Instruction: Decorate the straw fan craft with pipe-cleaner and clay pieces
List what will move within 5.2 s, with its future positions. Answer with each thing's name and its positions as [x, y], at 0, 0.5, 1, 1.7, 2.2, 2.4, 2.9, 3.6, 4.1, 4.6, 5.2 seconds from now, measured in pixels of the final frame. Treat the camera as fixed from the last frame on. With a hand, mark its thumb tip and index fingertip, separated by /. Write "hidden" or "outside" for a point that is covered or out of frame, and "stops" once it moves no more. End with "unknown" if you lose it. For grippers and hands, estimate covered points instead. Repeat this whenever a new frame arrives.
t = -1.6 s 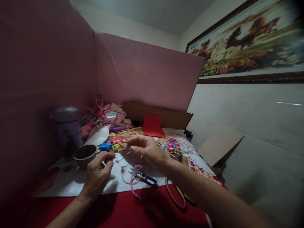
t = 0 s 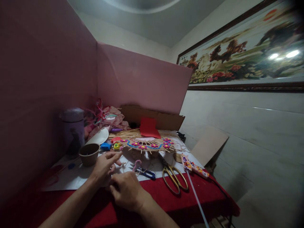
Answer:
left hand: [121, 153]/[121, 159] [121, 155]/[118, 160] [121, 146]/[122, 143] [121, 148]/[121, 148] [121, 148]/[121, 148] [121, 149]/[121, 148] [116, 149]/[119, 148] [121, 149]/[121, 151] [121, 148]/[121, 148] [121, 147]/[120, 147] [121, 146]/[121, 147]
right hand: [109, 189]/[110, 189] [98, 197]/[109, 201] [99, 198]/[104, 196] [91, 205]/[106, 200] [92, 203]/[107, 199] [100, 191]/[107, 196] [124, 149]/[124, 152] [129, 143]/[126, 152] [128, 146]/[126, 153] stops

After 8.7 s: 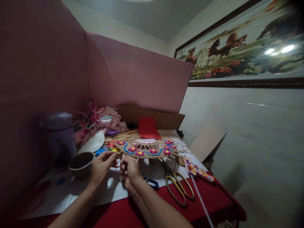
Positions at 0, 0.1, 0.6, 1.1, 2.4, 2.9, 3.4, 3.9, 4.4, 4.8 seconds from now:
short pink pipe cleaner: hidden hidden hidden hidden hidden hidden [134, 178] [134, 178] [136, 174] [133, 165]
left hand: [119, 153]/[117, 154] [119, 153]/[117, 154] [120, 153]/[117, 153] [120, 153]/[117, 153] [116, 151]/[115, 154] [111, 152]/[113, 156] [121, 162]/[118, 173] [132, 169]/[130, 173] [135, 171]/[133, 177] [130, 168]/[131, 170]
right hand: [123, 154]/[122, 163] [123, 154]/[122, 163] [123, 153]/[122, 163] [124, 155]/[122, 163] [125, 153]/[122, 161] [120, 154]/[114, 169] [126, 194]/[127, 214] [155, 186]/[151, 193] [147, 185]/[145, 194] [145, 189]/[142, 195]

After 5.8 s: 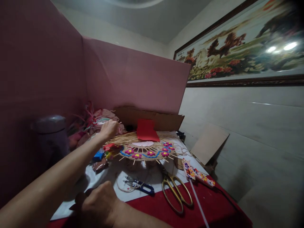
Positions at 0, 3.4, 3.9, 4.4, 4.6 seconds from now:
right hand: [75, 215]/[81, 206] [77, 198]/[85, 195] [76, 201]/[85, 197] stops

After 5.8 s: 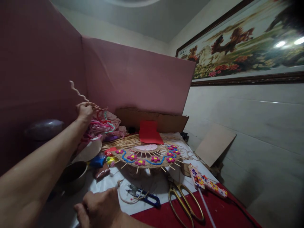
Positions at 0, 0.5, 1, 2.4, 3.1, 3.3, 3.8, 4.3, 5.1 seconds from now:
wavy pale pink pipe cleaner: [83, 97] [98, 97] hidden hidden hidden hidden hidden hidden hidden
right hand: [73, 214]/[85, 208] [75, 211]/[85, 207] [78, 212]/[86, 208] [79, 206]/[86, 206] [77, 208]/[86, 204] [78, 207]/[86, 204] [76, 208]/[86, 204] [78, 207]/[86, 204] [79, 207]/[86, 204]

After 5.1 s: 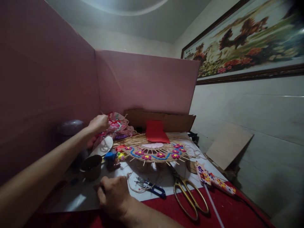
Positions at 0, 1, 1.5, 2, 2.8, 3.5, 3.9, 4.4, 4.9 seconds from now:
left hand: [112, 124]/[109, 125] [108, 117]/[107, 119] [109, 135]/[108, 138] [105, 134]/[105, 132] [112, 149]/[113, 146] [104, 136]/[106, 137] [105, 131]/[106, 133] [102, 125]/[103, 128] [122, 143]/[123, 140]
right hand: [98, 190]/[102, 188] [98, 188]/[102, 187] [98, 188]/[102, 188] [111, 170]/[106, 174] [107, 173]/[106, 180] [104, 176]/[105, 183] [103, 176]/[104, 182] [104, 177]/[104, 183] [125, 159]/[120, 157]

